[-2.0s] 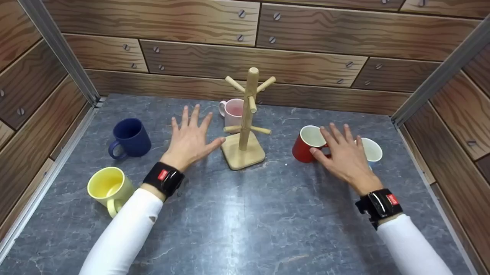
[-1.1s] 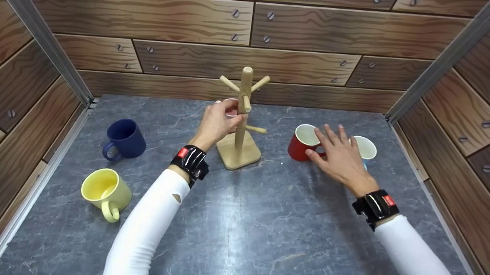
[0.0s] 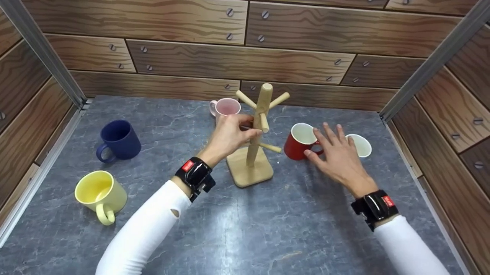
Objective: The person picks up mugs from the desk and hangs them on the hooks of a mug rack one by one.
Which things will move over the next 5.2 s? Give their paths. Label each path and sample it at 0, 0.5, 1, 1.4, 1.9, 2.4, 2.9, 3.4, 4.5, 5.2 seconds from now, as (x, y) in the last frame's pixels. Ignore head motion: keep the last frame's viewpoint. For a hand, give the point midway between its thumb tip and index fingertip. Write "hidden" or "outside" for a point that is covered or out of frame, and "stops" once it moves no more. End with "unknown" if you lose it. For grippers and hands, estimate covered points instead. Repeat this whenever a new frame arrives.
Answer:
red mug: (299, 142) (299, 142) (299, 142) (294, 143) (295, 145) (300, 151) (302, 162) (301, 170) (271, 174) (259, 178)
left hand: (266, 131) (266, 133) (236, 134) (221, 141) (215, 142) (215, 143) (217, 146) (221, 151) (253, 177) (253, 177)
right hand: (316, 145) (309, 141) (301, 136) (300, 135) (301, 136) (306, 142) (310, 152) (309, 166) (288, 163) (278, 168)

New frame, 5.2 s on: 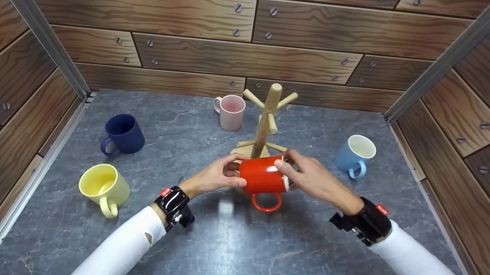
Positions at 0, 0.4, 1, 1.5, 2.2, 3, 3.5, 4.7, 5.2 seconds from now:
red mug: (263, 176) (254, 169) (247, 170) (244, 170) (242, 165) (244, 163) (246, 163) (244, 159) (244, 159)
left hand: (257, 174) (246, 165) (242, 164) (233, 162) (234, 164) (235, 160) (239, 154) (228, 140) (226, 135)
right hand: (282, 167) (277, 165) (265, 178) (262, 171) (259, 167) (261, 164) (264, 171) (285, 174) (307, 161)

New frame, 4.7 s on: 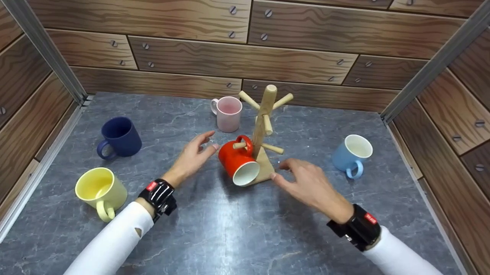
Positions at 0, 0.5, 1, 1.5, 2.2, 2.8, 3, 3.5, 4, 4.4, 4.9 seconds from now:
light blue mug: (351, 154) (351, 154) (351, 154) (351, 154) (344, 155) (346, 153) (345, 151) (335, 157) (321, 162) (311, 164) (306, 166)
left hand: (225, 142) (223, 137) (214, 139) (210, 142) (204, 146) (204, 146) (204, 145) (215, 145) (240, 149) (278, 171) (306, 181)
right hand: (282, 174) (304, 161) (332, 155) (350, 145) (349, 140) (350, 142) (352, 139) (346, 142) (334, 145) (320, 147) (311, 149)

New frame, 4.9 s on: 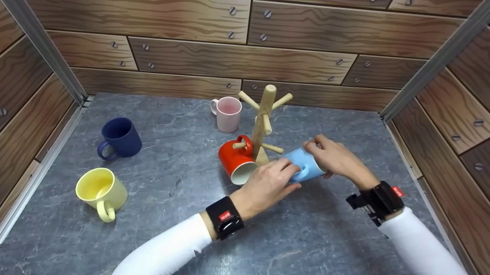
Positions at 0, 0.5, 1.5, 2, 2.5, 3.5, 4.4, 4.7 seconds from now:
light blue mug: (304, 164) (301, 163) (289, 153) (283, 152) (277, 154) (276, 157) (273, 159) (272, 160)
left hand: (305, 181) (300, 174) (286, 159) (277, 159) (274, 161) (269, 151) (269, 151) (262, 146)
right hand: (310, 149) (308, 146) (294, 136) (287, 134) (283, 135) (281, 138) (285, 141) (292, 138)

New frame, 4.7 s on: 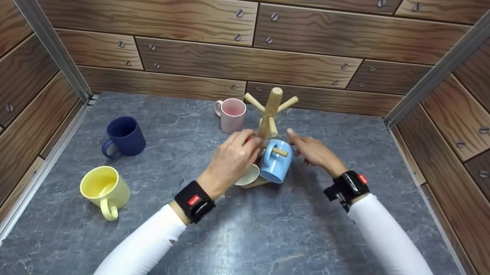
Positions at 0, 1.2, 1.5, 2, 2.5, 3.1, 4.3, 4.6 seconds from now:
wooden mug rack: (264, 135) (264, 135) (264, 135) (272, 113) (272, 112) (270, 136) (271, 139) (271, 139)
red mug: (248, 174) (248, 174) (248, 174) (248, 174) (248, 174) (249, 149) (256, 137) (258, 136)
light blue mug: (276, 161) (276, 161) (276, 161) (276, 161) (276, 161) (269, 172) (252, 170) (251, 169)
left hand: (266, 148) (283, 145) (289, 143) (287, 141) (286, 140) (268, 129) (262, 110) (263, 106)
right hand: (295, 141) (311, 107) (303, 98) (281, 95) (279, 98) (286, 99) stops

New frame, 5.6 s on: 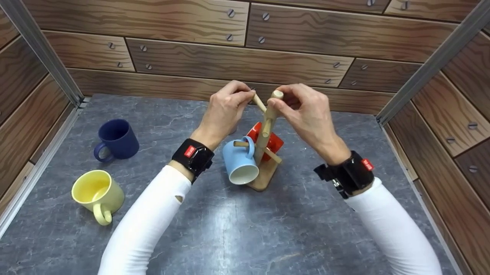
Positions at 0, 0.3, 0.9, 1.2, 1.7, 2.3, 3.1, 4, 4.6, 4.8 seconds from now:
dark blue mug: (119, 139) (119, 139) (119, 139) (119, 139) (119, 139) (130, 139) (132, 128) (183, 131) (214, 148) (224, 153)
left hand: (262, 101) (251, 102) (193, 114) (171, 117) (143, 123) (137, 127) (140, 128) (190, 130) (222, 144) (233, 151)
right hand: (280, 102) (287, 96) (314, 100) (324, 105) (333, 116) (333, 138) (325, 144) (323, 145) (302, 155) (293, 159)

